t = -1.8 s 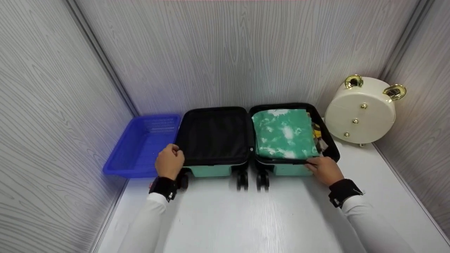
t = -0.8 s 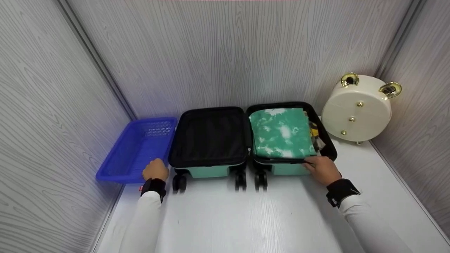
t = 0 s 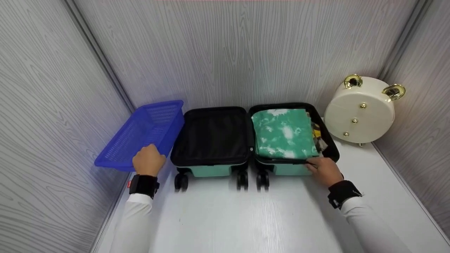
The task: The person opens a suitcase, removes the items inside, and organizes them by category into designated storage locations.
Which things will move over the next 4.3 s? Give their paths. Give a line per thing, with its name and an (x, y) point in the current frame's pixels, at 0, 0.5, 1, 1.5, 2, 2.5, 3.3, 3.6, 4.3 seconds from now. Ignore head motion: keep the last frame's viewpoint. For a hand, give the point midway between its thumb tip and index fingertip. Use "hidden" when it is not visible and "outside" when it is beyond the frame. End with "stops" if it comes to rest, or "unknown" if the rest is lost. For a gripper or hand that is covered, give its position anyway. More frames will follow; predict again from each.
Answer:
blue plastic basket: (143, 135) (188, 135) (228, 146) (258, 171) (263, 188) (265, 211) stops
left hand: (156, 154) (178, 162) (199, 184) (217, 206) unknown
right hand: (302, 161) (302, 161) (301, 150) (296, 151) (304, 170) (304, 192) (305, 187) (311, 153) (304, 137)

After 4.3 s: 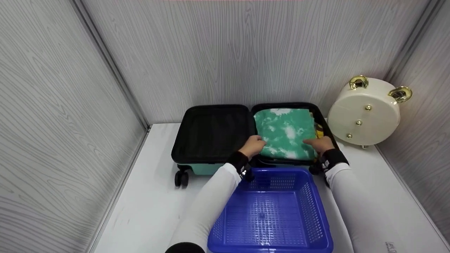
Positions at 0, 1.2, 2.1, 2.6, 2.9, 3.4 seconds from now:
green tie-dye garment: (285, 134) (283, 132) (282, 130) (280, 130) (282, 126) (286, 123)
left hand: (261, 137) (267, 143) (266, 138) (265, 138) (260, 129) (258, 123)
right hand: (306, 138) (303, 138) (300, 127) (296, 131) (297, 118) (299, 109)

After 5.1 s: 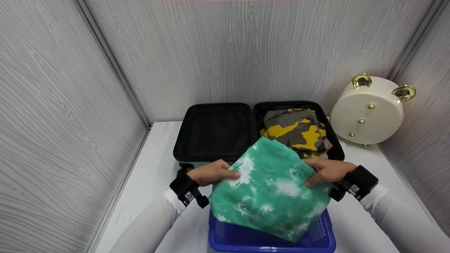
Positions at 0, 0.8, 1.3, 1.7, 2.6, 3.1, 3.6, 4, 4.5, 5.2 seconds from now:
green tie-dye garment: (271, 190) (266, 203) (263, 206) (263, 210) (269, 210) stops
left hand: (232, 175) (231, 181) (231, 178) (232, 181) (263, 130) (276, 132) unknown
right hand: (293, 172) (276, 180) (274, 182) (274, 190) (311, 127) (313, 139) (311, 141) (309, 130) (314, 132) (308, 134)

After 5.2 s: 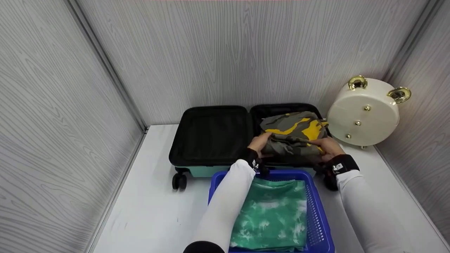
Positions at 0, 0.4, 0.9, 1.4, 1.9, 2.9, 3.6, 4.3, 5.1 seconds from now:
gray and yellow camouflage garment: (294, 135) (295, 134) (292, 130) (281, 151) (271, 199) (266, 204) (265, 206) (274, 205) (274, 205)
left hand: (263, 131) (269, 129) (268, 135) (255, 154) (245, 191) (236, 168) (242, 168) (271, 132) (276, 137)
right hand: (305, 136) (308, 126) (304, 127) (303, 153) (290, 186) (281, 179) (282, 172) unknown

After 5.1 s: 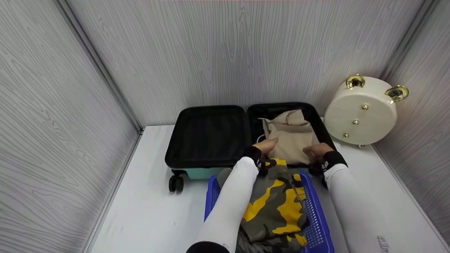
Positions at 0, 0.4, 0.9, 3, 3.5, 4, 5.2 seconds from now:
beige drawstring garment: (290, 138) (289, 138) (286, 132) (258, 207) (258, 220) (260, 217) (256, 227)
left hand: (273, 138) (273, 138) (270, 134) (252, 182) (245, 195) (238, 189) (233, 189)
right hand: (302, 150) (301, 152) (293, 127) unknown

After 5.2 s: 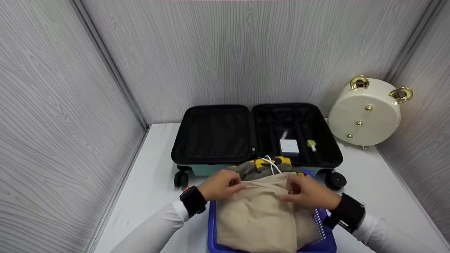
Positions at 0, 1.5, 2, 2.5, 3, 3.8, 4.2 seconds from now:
blue plastic basket: (270, 214) (257, 215) (246, 217) (232, 213) (225, 204) (210, 168) (187, 147)
beige drawstring garment: (263, 214) (238, 215) stops
left hand: (238, 185) (205, 203) (196, 204) (187, 194) (179, 182) (159, 162) (136, 154)
right hand: (284, 192) (293, 201) (285, 203) (275, 201) (272, 188) (284, 180) (291, 177)

